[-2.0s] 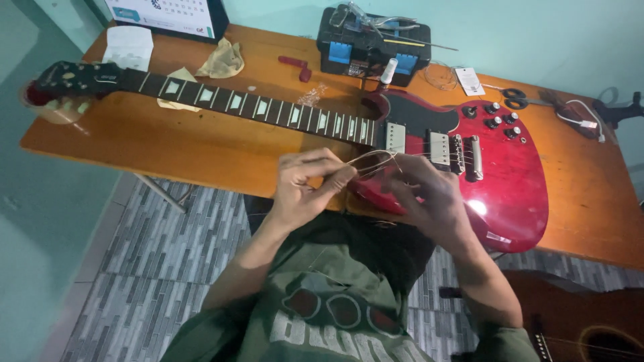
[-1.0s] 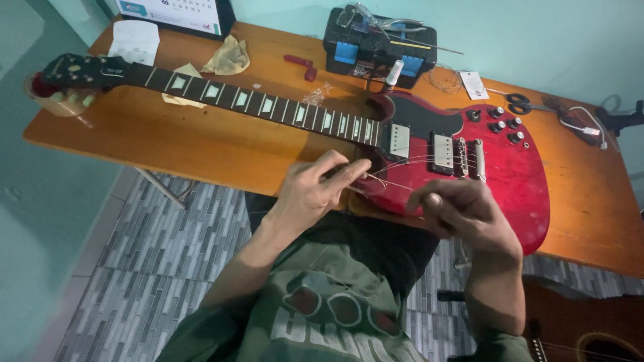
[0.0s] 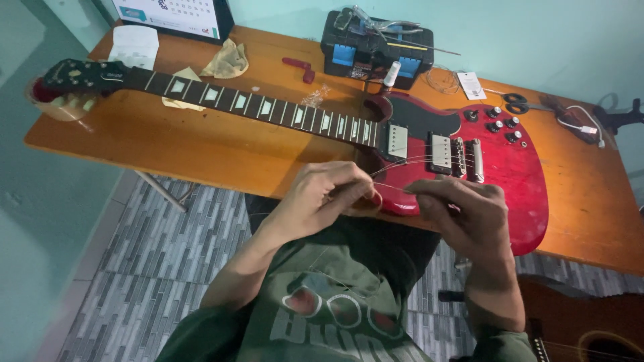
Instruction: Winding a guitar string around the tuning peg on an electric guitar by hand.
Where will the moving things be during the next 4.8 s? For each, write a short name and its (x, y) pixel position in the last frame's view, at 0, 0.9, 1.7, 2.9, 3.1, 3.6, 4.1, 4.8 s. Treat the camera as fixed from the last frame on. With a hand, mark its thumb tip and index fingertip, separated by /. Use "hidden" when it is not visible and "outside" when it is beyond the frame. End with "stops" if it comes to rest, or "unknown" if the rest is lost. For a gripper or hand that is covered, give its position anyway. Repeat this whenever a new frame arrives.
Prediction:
coiled bronze guitar string: (362, 197) (359, 194) (353, 177) (360, 178) (371, 188) (376, 176) (361, 167) (361, 165)
left hand: (371, 185)/(371, 199) (378, 191)/(377, 182) (346, 154)/(348, 153) (343, 148)/(350, 150) (357, 158)/(361, 159) (352, 150)/(356, 151) (347, 143)/(346, 148) (345, 149)/(346, 153)
right hand: (419, 200)/(407, 192) (383, 195)/(382, 194) (408, 152)/(404, 150) (382, 188)/(377, 187) (359, 201)/(366, 191) (364, 189)/(366, 194) (364, 198)/(360, 182) (397, 184)/(395, 197)

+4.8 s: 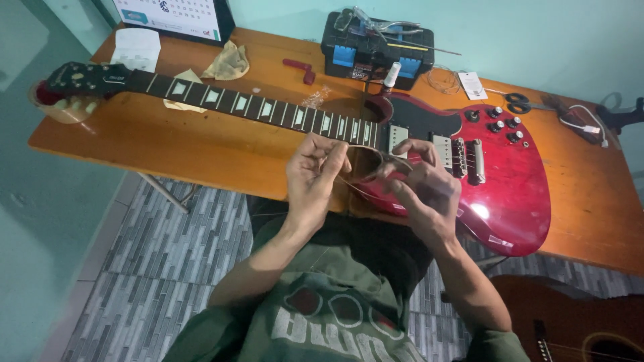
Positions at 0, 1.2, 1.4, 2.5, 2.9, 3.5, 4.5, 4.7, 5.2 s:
coiled bronze guitar string: (360, 165) (340, 158) (325, 153) (367, 214) (358, 194) (361, 188) (379, 194) (377, 193) (356, 181)
left hand: (344, 149)/(345, 153) (331, 148)/(330, 144) (323, 142)/(321, 138) (376, 200)/(374, 198) (351, 172)/(356, 170) (342, 156)/(344, 162) (370, 171)/(369, 173) (369, 166)/(368, 171) (350, 157)/(351, 158)
right hand: (396, 183)/(395, 196) (419, 181)/(415, 212) (412, 199)/(398, 216) (378, 202)/(379, 197) (414, 167)/(399, 164) (409, 181)/(388, 196) (389, 195)/(403, 154) (391, 206)/(412, 127) (446, 199)/(422, 187)

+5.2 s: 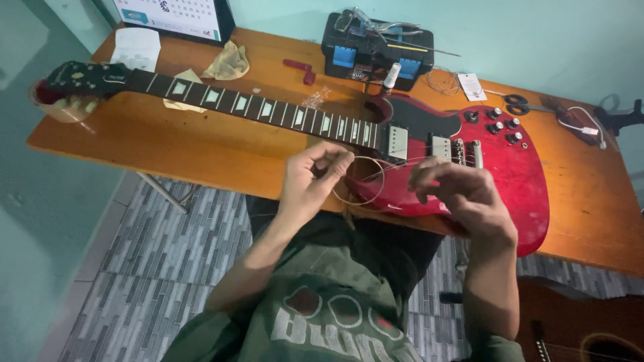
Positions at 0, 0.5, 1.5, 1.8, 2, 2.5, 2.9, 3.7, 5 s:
coiled bronze guitar string: (357, 181) (363, 168) (365, 177) (377, 164) (373, 173) (367, 189) (360, 190) (366, 179) (369, 173)
left hand: (352, 157)/(353, 158) (348, 152)/(350, 151) (354, 157)/(356, 156) (351, 153)/(355, 151) (364, 164)/(371, 161) (358, 158)/(369, 162) (357, 157)/(369, 162) (361, 170)/(374, 174) (349, 163)/(363, 172)
right hand: (447, 199)/(423, 188) (386, 186)/(386, 183) (505, 194)/(477, 205) (426, 172)/(414, 159) (405, 167)/(403, 151) (377, 175)/(373, 163) (379, 167)/(370, 132) (389, 161)/(374, 147) (386, 180)/(376, 175)

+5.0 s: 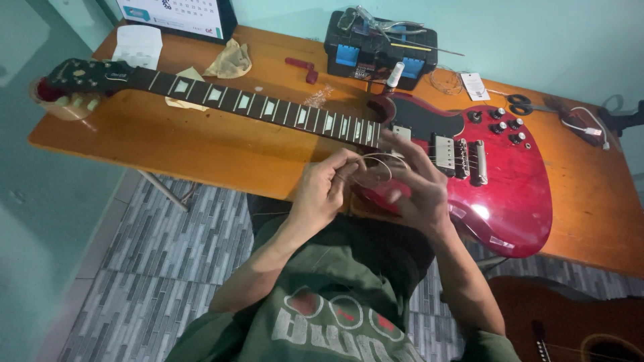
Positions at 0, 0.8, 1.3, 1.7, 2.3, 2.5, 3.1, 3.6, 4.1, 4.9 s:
coiled bronze guitar string: (371, 173) (375, 184) (365, 177) (367, 189) (368, 185) (358, 176) (363, 187) (359, 184) (372, 178) (378, 198)
left hand: (352, 163)/(365, 172) (362, 159)/(377, 163) (358, 158)/(369, 166) (364, 164)/(374, 167) (370, 167)/(381, 168) (354, 154)/(365, 157) (365, 163)/(376, 162) (355, 161)/(364, 158) (358, 168)/(368, 149) (364, 174)/(374, 174)
right hand: (388, 180)/(379, 175) (420, 158)/(418, 184) (401, 176)/(394, 189) (393, 183)/(382, 188) (438, 188)/(438, 200) (404, 186)/(403, 206) (403, 164)/(434, 130) (361, 189)/(431, 134) (381, 178)/(380, 147) (464, 160)/(390, 162)

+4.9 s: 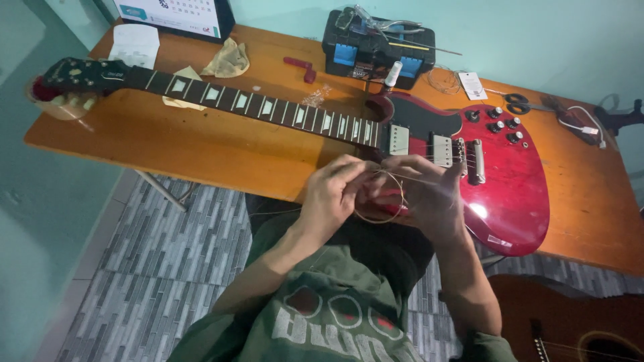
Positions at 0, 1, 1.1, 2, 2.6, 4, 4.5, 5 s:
coiled bronze guitar string: (377, 197) (361, 177) (362, 176) (375, 193) (377, 193) (380, 202) stops
left hand: (364, 174)/(374, 173) (345, 158)/(353, 149) (347, 159)/(354, 150) (370, 179)/(375, 172) (374, 173)/(379, 168) (372, 179)/(379, 182) (375, 188)/(379, 195) (391, 196)/(394, 192)
right hand: (463, 159)/(389, 161) (381, 191)/(384, 147) (381, 191)/(379, 150) (400, 184)/(386, 168) (380, 176)/(386, 167) (400, 184)/(423, 160) (406, 195)/(382, 192) (383, 220)/(379, 221)

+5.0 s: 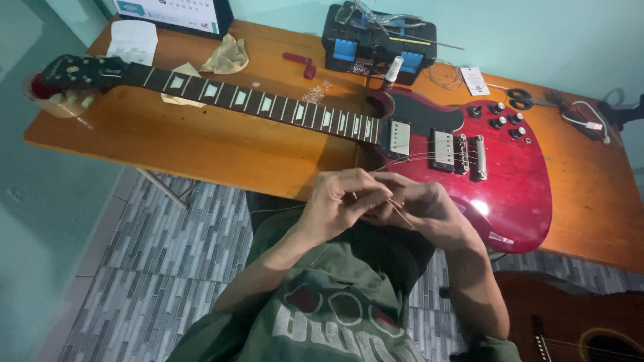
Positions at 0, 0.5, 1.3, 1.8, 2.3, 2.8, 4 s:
coiled bronze guitar string: (380, 205) (361, 201) (369, 210) (379, 233) (359, 235) (364, 246) (345, 238)
left hand: (392, 195)/(395, 191) (366, 177)/(368, 178) (377, 190)/(387, 194) (381, 192)/(392, 197) (381, 202)/(390, 202) (378, 209)/(393, 216) (375, 209)/(383, 225)
right hand: (384, 219)/(380, 220) (417, 178)/(421, 169) (400, 189)/(399, 183) (400, 188)/(399, 193) (390, 187)/(386, 194) (382, 204)/(379, 202) (384, 199)/(382, 207)

